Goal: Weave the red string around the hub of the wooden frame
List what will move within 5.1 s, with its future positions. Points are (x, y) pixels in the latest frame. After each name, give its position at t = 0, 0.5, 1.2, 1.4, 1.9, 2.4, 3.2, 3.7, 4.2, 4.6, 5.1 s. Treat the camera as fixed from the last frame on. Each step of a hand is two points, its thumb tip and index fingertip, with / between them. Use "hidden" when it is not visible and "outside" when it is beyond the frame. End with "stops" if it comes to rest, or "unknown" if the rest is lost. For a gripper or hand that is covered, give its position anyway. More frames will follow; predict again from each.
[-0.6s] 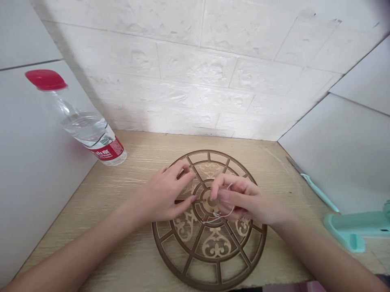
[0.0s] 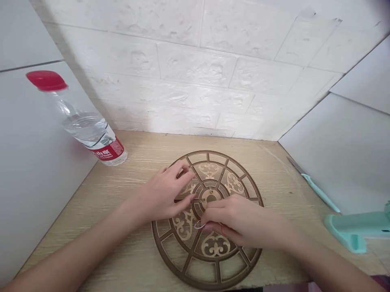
red and white string: (201, 225) (212, 214) (232, 199) (232, 202) (230, 203) (213, 184) (212, 183) (220, 181) (233, 204) (231, 200) (235, 197)
left hand: (192, 194)/(195, 181) (193, 195)/(196, 183) (192, 187)/(198, 176) (190, 187)/(199, 176) (190, 186)/(206, 181) (190, 186)/(202, 185) (183, 188)/(206, 187) (186, 186)/(205, 187) (186, 187)/(204, 187) (184, 185)/(203, 185) (179, 183)/(206, 182)
right hand: (209, 226)/(210, 230) (207, 202)/(214, 215) (217, 178)/(208, 178) (217, 175)/(212, 181) (216, 178)/(212, 180) (214, 183)/(210, 184) (215, 183)/(209, 184) (224, 183)/(228, 190) (229, 186)/(209, 180) (233, 186)/(216, 180) (232, 182)/(211, 174)

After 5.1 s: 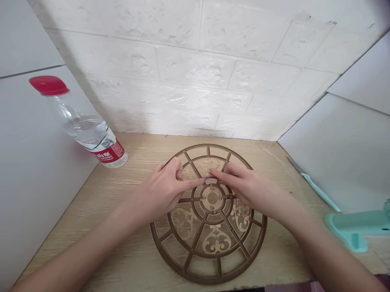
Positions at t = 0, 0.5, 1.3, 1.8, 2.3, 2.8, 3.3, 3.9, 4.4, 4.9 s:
round wooden frame: (212, 198) (211, 198) (212, 197) (213, 197) (213, 196) (213, 197) (213, 197) (213, 197) (213, 198) (207, 183)
red and white string: (235, 198) (236, 194) (235, 199) (235, 199) (236, 198) (235, 195) (236, 195) (236, 195) (236, 198) (228, 180)
left hand: (180, 184)/(207, 182) (178, 184)/(206, 182) (180, 183)/(206, 181) (178, 183)/(205, 180) (181, 184)/(205, 181) (180, 184)/(204, 180) (181, 184)/(204, 180) (181, 185)/(204, 181) (181, 185)/(203, 181) (176, 175)/(197, 169)
right hand: (232, 183)/(212, 175) (230, 175)/(226, 180) (226, 175)/(226, 181) (230, 178)/(227, 183) (229, 173)/(227, 181) (227, 171)/(227, 180) (231, 178)/(226, 182) (227, 176)/(225, 177) (227, 178)/(228, 181) (227, 175)/(229, 176)

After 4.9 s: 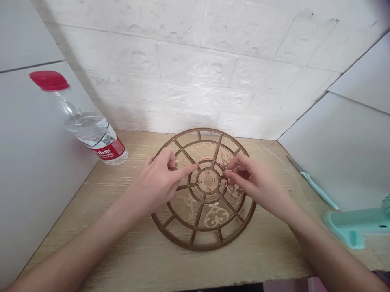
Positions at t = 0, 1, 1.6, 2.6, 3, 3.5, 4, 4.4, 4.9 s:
round wooden frame: (208, 180) (202, 170) (203, 171) (203, 172) (207, 181) (213, 188) (215, 190) stops
red and white string: (228, 178) (223, 171) (224, 170) (219, 175) (217, 174) (227, 184) (232, 190) (235, 193) (234, 193)
left hand: (177, 172)/(198, 166) (173, 168)/(189, 159) (173, 169)/(190, 160) (173, 170)/(192, 161) (180, 176)/(198, 168) (188, 179)/(191, 176) (188, 182)/(198, 174) (187, 182)/(201, 174) (187, 182)/(202, 174)
right hand: (228, 173)/(229, 174) (223, 175)/(219, 171) (227, 169)/(228, 173) (216, 177)/(215, 172) (216, 176)/(214, 176) (224, 170)/(223, 173) (228, 168)/(223, 170) (234, 171)/(225, 172) (231, 171)/(222, 172)

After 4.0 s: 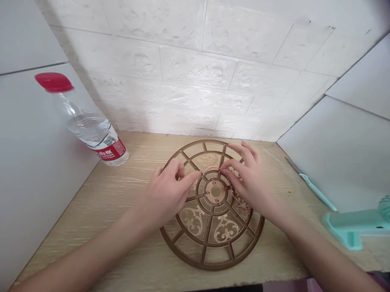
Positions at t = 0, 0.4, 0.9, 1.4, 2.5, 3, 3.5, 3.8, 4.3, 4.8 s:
left hand: (189, 183)/(199, 176) (188, 183)/(201, 175) (188, 183)/(203, 175) (186, 183)/(205, 175) (185, 181)/(204, 174) (185, 181)/(204, 172) (183, 182)/(203, 175) (179, 180)/(203, 174) stops
right hand: (228, 170)/(223, 172) (234, 172)/(225, 173) (232, 173)/(223, 173) (225, 169)/(224, 161) (226, 167)/(227, 152) stops

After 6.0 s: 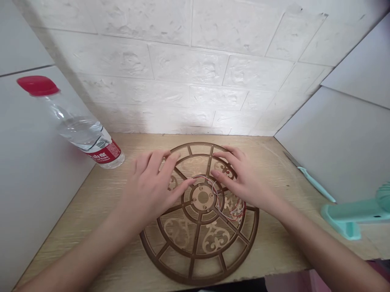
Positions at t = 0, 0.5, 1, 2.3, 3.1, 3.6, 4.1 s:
round wooden frame: (203, 197) (206, 222) (203, 205) (204, 207) stops
red and white string: (224, 200) (228, 222) (206, 191) (210, 204) (212, 211) (211, 214) (210, 215)
left hand: (190, 181)/(180, 157) (202, 196)/(187, 159) (194, 181)/(177, 153) stops
right hand: (214, 172)/(212, 157) (209, 184)/(203, 173) (208, 193)/(202, 188) (210, 187)/(207, 192) (211, 189)/(201, 190) (212, 194)/(201, 191) (209, 199)/(203, 194)

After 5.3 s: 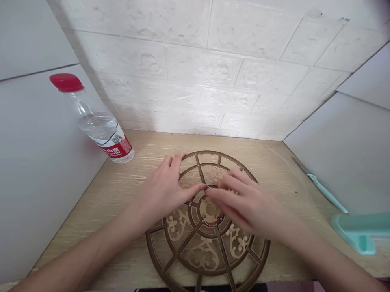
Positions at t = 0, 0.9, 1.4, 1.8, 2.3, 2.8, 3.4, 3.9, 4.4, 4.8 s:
round wooden frame: (210, 209) (211, 210) (211, 212) (212, 212) (213, 214) stops
red and white string: (216, 215) (216, 189) (213, 189) (207, 203) (205, 220) (204, 224) (206, 226) (207, 216) (204, 221) (223, 213)
left hand: (203, 183)/(186, 154) (203, 183)/(188, 154) (203, 184)/(188, 155) (203, 185)/(189, 156) (200, 187)/(191, 158) stops
right hand: (219, 203)/(208, 199) (201, 228)/(198, 210) (202, 220)/(197, 211) (206, 212)/(194, 209) (207, 207)/(197, 211) (204, 209)/(192, 211) (208, 212)/(196, 215) (206, 217)/(199, 215) (211, 215)/(195, 212) (228, 185)/(216, 173)

